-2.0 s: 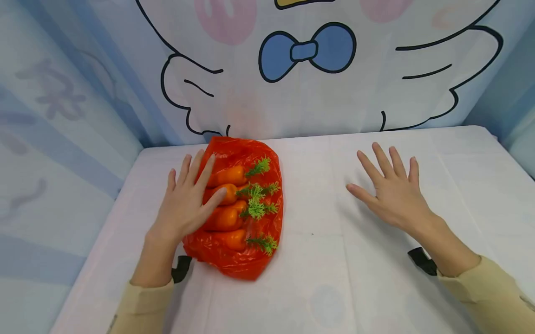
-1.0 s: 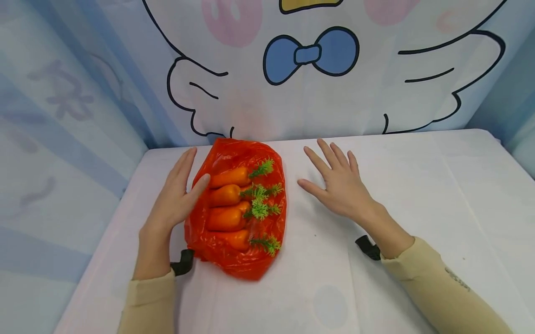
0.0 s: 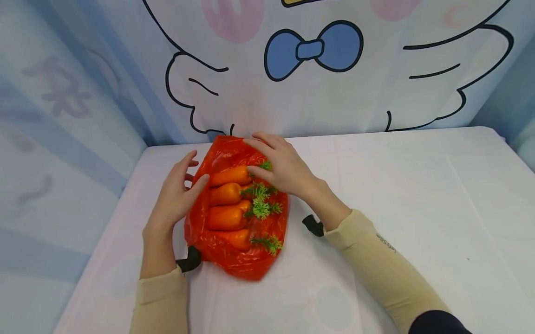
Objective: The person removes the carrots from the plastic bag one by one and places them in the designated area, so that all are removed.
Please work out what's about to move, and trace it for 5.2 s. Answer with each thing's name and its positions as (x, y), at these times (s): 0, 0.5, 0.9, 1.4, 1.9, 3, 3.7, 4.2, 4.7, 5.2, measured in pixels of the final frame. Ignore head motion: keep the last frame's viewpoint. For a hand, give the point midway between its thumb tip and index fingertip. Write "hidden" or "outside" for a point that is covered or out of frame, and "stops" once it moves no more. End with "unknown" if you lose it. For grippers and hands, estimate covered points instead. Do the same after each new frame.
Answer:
orange carrot with green top: (230, 176) (230, 176) (230, 176) (228, 177) (230, 176) (229, 175) (233, 174) (242, 170) (255, 167) (275, 165)
left hand: (206, 164) (207, 167) (209, 168) (210, 169) stops
right hand: (248, 156) (237, 160) (232, 167) (235, 178) (237, 178) (238, 178) (242, 177) (253, 171) (267, 167) (289, 166)

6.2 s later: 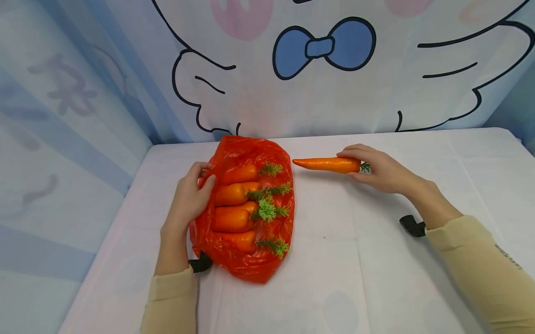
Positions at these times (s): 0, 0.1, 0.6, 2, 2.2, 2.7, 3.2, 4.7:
right hand: (345, 166) (347, 167) (347, 171) (345, 164) (345, 165) (345, 162) (345, 160) (270, 163)

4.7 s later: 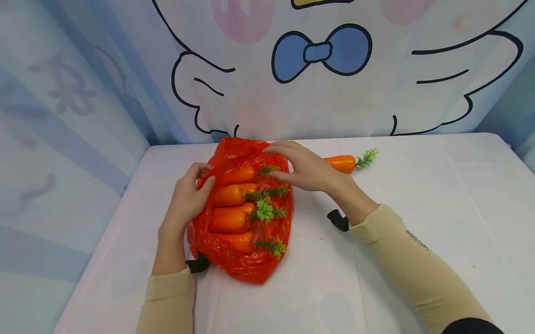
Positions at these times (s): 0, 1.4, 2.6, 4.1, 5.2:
orange carrot with green top: (226, 196) (225, 196) (228, 194) (274, 181) (323, 180)
right hand: (268, 164) (228, 197) (236, 194) (288, 182) (334, 182)

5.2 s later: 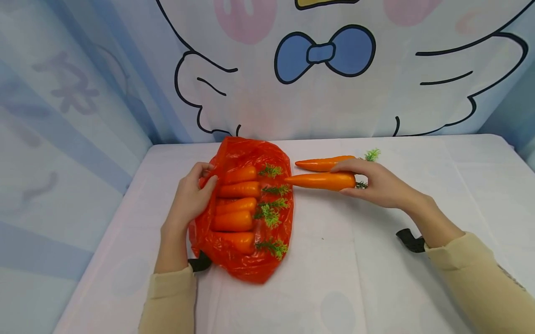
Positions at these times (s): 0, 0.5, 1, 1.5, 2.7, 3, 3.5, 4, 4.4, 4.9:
orange carrot with green top: (325, 181) (337, 186) (337, 189) (337, 188) (332, 180) stops
right hand: (336, 183) (348, 188) (349, 190) (355, 188) (351, 180) (351, 180) (341, 180) (310, 177) (290, 177) (265, 185)

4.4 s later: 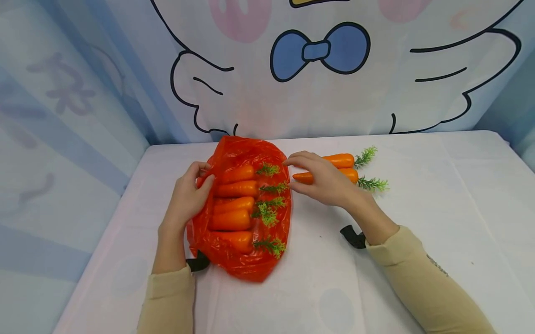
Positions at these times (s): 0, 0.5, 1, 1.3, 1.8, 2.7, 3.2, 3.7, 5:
orange carrot with green top: (228, 220) (228, 220) (228, 220) (228, 220) (227, 222) (228, 224) (228, 222) (231, 217) (274, 190)
right hand: (287, 176) (262, 183) (237, 196) (230, 203) (230, 213) (233, 222) (236, 223) (242, 215) (284, 190)

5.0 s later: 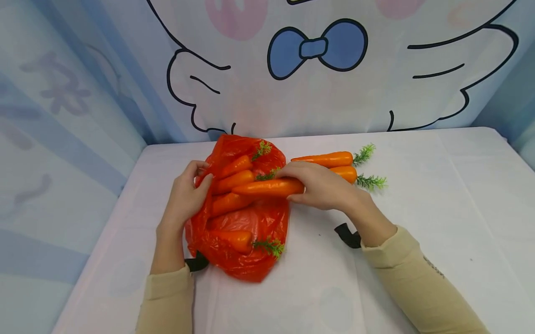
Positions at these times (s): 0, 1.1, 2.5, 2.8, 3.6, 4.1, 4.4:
orange carrot with green top: (273, 188) (319, 188) (329, 196) (328, 194) (329, 193) (324, 192) (324, 192)
right hand: (283, 189) (329, 189) (342, 198) (342, 197) (343, 195) (330, 192) (314, 191)

